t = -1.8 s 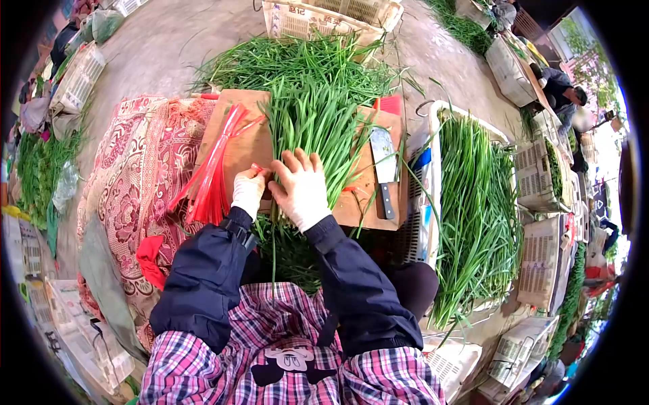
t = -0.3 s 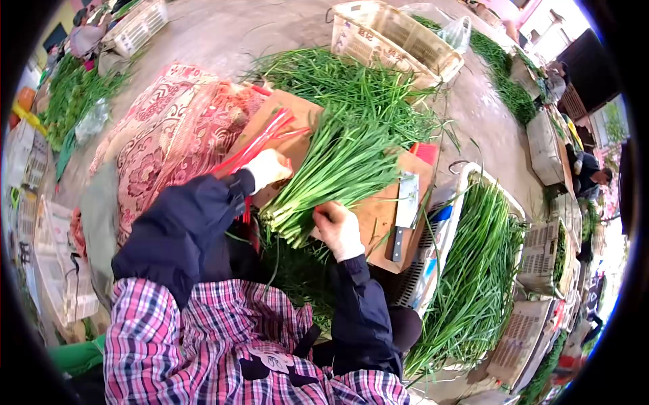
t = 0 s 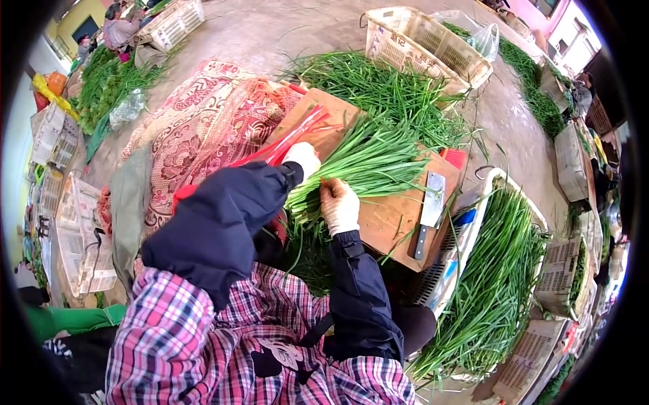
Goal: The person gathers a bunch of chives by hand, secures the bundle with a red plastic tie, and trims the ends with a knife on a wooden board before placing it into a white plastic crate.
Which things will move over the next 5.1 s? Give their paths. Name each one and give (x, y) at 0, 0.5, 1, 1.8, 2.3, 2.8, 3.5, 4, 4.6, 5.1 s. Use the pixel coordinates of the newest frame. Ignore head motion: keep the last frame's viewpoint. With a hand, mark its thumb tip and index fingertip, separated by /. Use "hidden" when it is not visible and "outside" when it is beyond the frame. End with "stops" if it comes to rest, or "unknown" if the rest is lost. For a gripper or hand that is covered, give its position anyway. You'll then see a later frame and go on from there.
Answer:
bunch of green chives: (357, 167) (368, 182) (381, 197) (390, 197) (395, 194) (360, 198) (364, 219) (362, 205) (373, 199) (380, 182)
red plastic tie: (323, 182) (328, 183) (332, 184) (335, 185) (333, 190) (331, 192) (328, 202) (326, 210) (326, 200) (326, 210)
left hand: (316, 159)/(311, 161) (319, 171)/(315, 170) (333, 167)/(335, 165) (327, 171)/(326, 171) (328, 178)/(328, 175) (326, 180)/(328, 176) (343, 208)/(355, 200) (330, 195)/(329, 193) (331, 192)/(327, 193) (323, 199)/(321, 197)
right hand: (324, 188)/(327, 183) (312, 216)/(310, 210) (332, 179)/(337, 177) (336, 171)/(338, 172) (336, 174)/(341, 172) (330, 176)/(333, 174) (319, 183)/(318, 181) (364, 176)/(360, 175) (329, 203)/(332, 208) (325, 186)/(328, 182)

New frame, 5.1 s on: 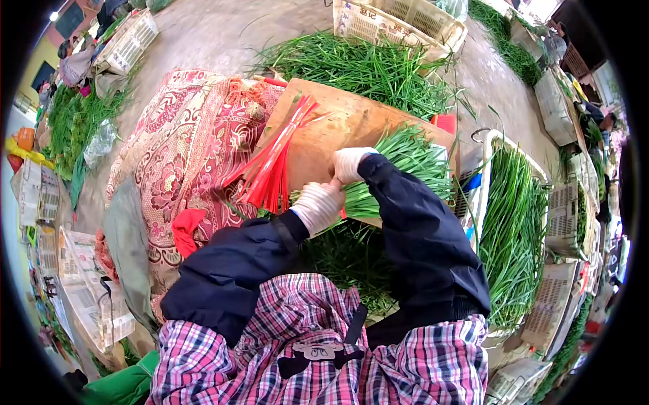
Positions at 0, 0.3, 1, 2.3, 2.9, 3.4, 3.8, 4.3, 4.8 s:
bunch of green chives: (390, 167) (364, 190) (385, 179) (415, 134) (396, 110) (358, 179) (352, 171) (345, 163) (343, 168)
red plastic tie: (342, 209) (336, 195) (340, 197) (377, 218) (381, 204) (383, 194) hidden hidden hidden
cleaver with black handle: (439, 154) (439, 154) (439, 154) (439, 154) (439, 154) (439, 154) (439, 177) (441, 183) (402, 226)
left hand: (337, 197)/(334, 196) (362, 240)/(360, 237) (328, 184)/(327, 182) (381, 211)/(379, 166) (376, 187)/(373, 164) (364, 226)/(360, 225) (382, 226)/(414, 188) (386, 210)/(405, 181) (384, 217)/(396, 193)
right hand: (335, 183)/(336, 177) (335, 171)/(341, 166) (345, 190)/(353, 193) (399, 204)/(406, 184) (390, 183)/(395, 165) (443, 179)/(446, 168) (434, 209)/(448, 202) (436, 208)/(449, 203) (395, 271)/(401, 256)

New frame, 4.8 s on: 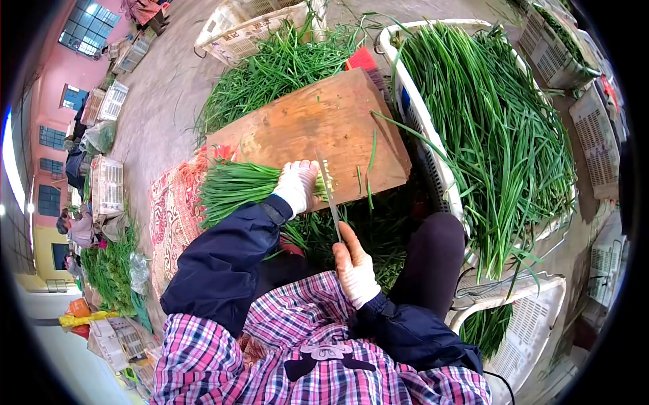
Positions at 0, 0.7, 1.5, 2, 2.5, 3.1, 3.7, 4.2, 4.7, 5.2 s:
bunch of green chives: (256, 185) (259, 185) (241, 189) (236, 195) (200, 210) (313, 279) (471, 266) (562, 316) (500, 358) (444, 331)
red plastic tie: hidden hidden hidden hidden hidden (306, 273) (561, 269) (584, 319) (499, 356) (448, 314)
cleaver with black handle: (330, 197) (332, 204) (332, 177) (337, 149) (338, 158) stops
left hand: (317, 198)/(314, 170) (320, 199)/(317, 167) (314, 197)/(311, 169) (311, 199)/(307, 166) (192, 251)/(163, 171) outside/(52, 202) (252, 265)/(258, 242) (519, 388)/(577, 326) (492, 369)/(528, 311) (480, 339)/(496, 280)
right hand: (336, 247)/(342, 227) (336, 250)/(340, 230) (333, 215)/(334, 204) (342, 185)/(351, 165) (233, 244)/(236, 164) (316, 298)/(325, 246) (552, 268)/(553, 224) (574, 346)/(593, 296) (505, 358)/(507, 338) (444, 319)/(455, 304)

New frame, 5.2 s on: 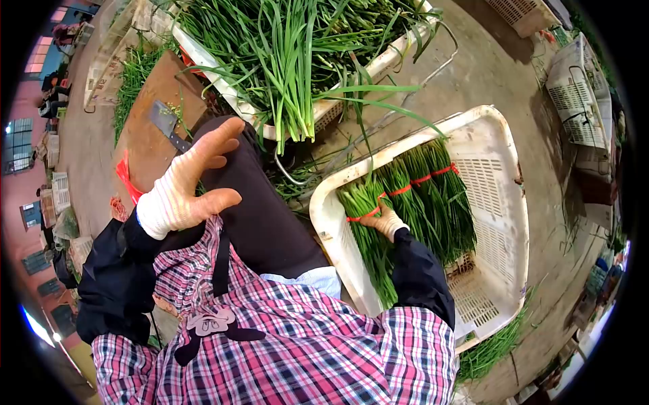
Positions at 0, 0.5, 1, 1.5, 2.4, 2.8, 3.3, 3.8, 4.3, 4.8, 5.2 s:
bunch of green chives: (373, 235) (381, 216) (382, 220) (384, 219) hidden hidden hidden hidden hidden hidden hidden
red plastic tie: (365, 214) (372, 208) (383, 199) (381, 198) hidden hidden hidden hidden hidden hidden hidden
bundle of red plastic ties: (127, 177) (127, 177) (127, 177) (127, 177) (120, 205) (140, 190) (138, 200) (127, 200) stops
cleaver with black handle: (167, 124) (167, 124) (167, 124) (167, 124) (167, 124) (164, 117) (161, 127) (172, 97) stops
right hand: (358, 220)/(376, 200) (358, 222)/(381, 202) (353, 212)/(363, 212) (351, 208)/(360, 208) (133, 160)/(129, 143) (176, 143)/(166, 124) (158, 153)/(165, 145) (177, 124)/(172, 110) (128, 224)/(127, 220) (138, 223)/(142, 223) (131, 232)/(135, 230)

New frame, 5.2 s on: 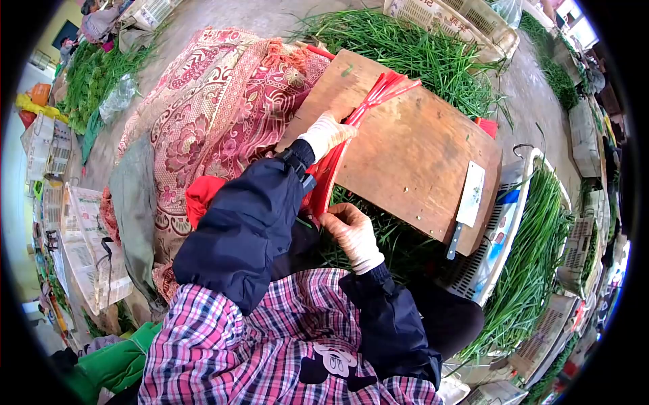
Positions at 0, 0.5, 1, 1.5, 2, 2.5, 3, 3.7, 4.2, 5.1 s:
bundle of red plastic ties: (343, 142) (344, 142) (348, 139) (343, 142) (340, 131) (338, 124) (328, 135) stops
red plastic tie: hidden hidden hidden (336, 187) (349, 177) (371, 208) (396, 217) (421, 235) (419, 233) (460, 238)
left hand: (358, 133)/(359, 115) (360, 136)/(364, 116) (362, 139)/(366, 120) (358, 140)/(361, 119) (348, 127)/(347, 115) (344, 122)/(336, 100) (403, 215)/(402, 208) (402, 257)/(402, 265) (393, 250)/(397, 258) (383, 262)/(385, 276)
right hand: (325, 216)/(326, 215) (327, 212)/(328, 207) (337, 209)/(334, 212) (337, 213)/(337, 216) (343, 221)/(342, 225) (376, 281)/(373, 284) (379, 289)/(379, 288) (440, 249)/(436, 234) (428, 227)/(417, 225) (477, 229)/(473, 232)

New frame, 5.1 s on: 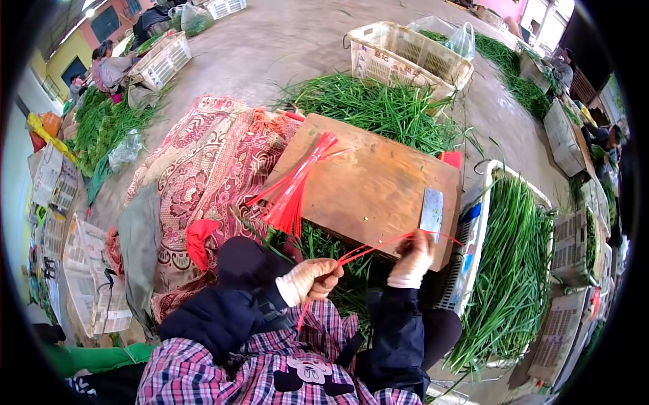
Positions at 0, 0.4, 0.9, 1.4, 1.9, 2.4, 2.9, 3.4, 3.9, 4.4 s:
red plastic tie: (401, 238) (412, 246) (391, 241) (436, 254) (431, 274) (370, 287) (378, 252) (383, 246) stops
handful of green chives: hidden hidden hidden (484, 336) (484, 336) (484, 336) (484, 336) (487, 323) (501, 321) (513, 329)
left hand: (332, 261)/(337, 274) (278, 158)/(278, 158) (296, 156)/(295, 150) (362, 313)/(377, 295) (400, 263)/(399, 255) (365, 279)/(355, 290) (362, 230)/(360, 248) (367, 223)/(366, 240) stops
right hand: (419, 231)/(418, 234) (446, 241)/(445, 241) (429, 233)/(426, 232) (462, 264)/(458, 263) (443, 276)/(441, 273) (393, 268)/(392, 256) (471, 355)/(497, 348) (451, 348)/(491, 338) (480, 355)/(498, 339) (497, 363)/(518, 348)

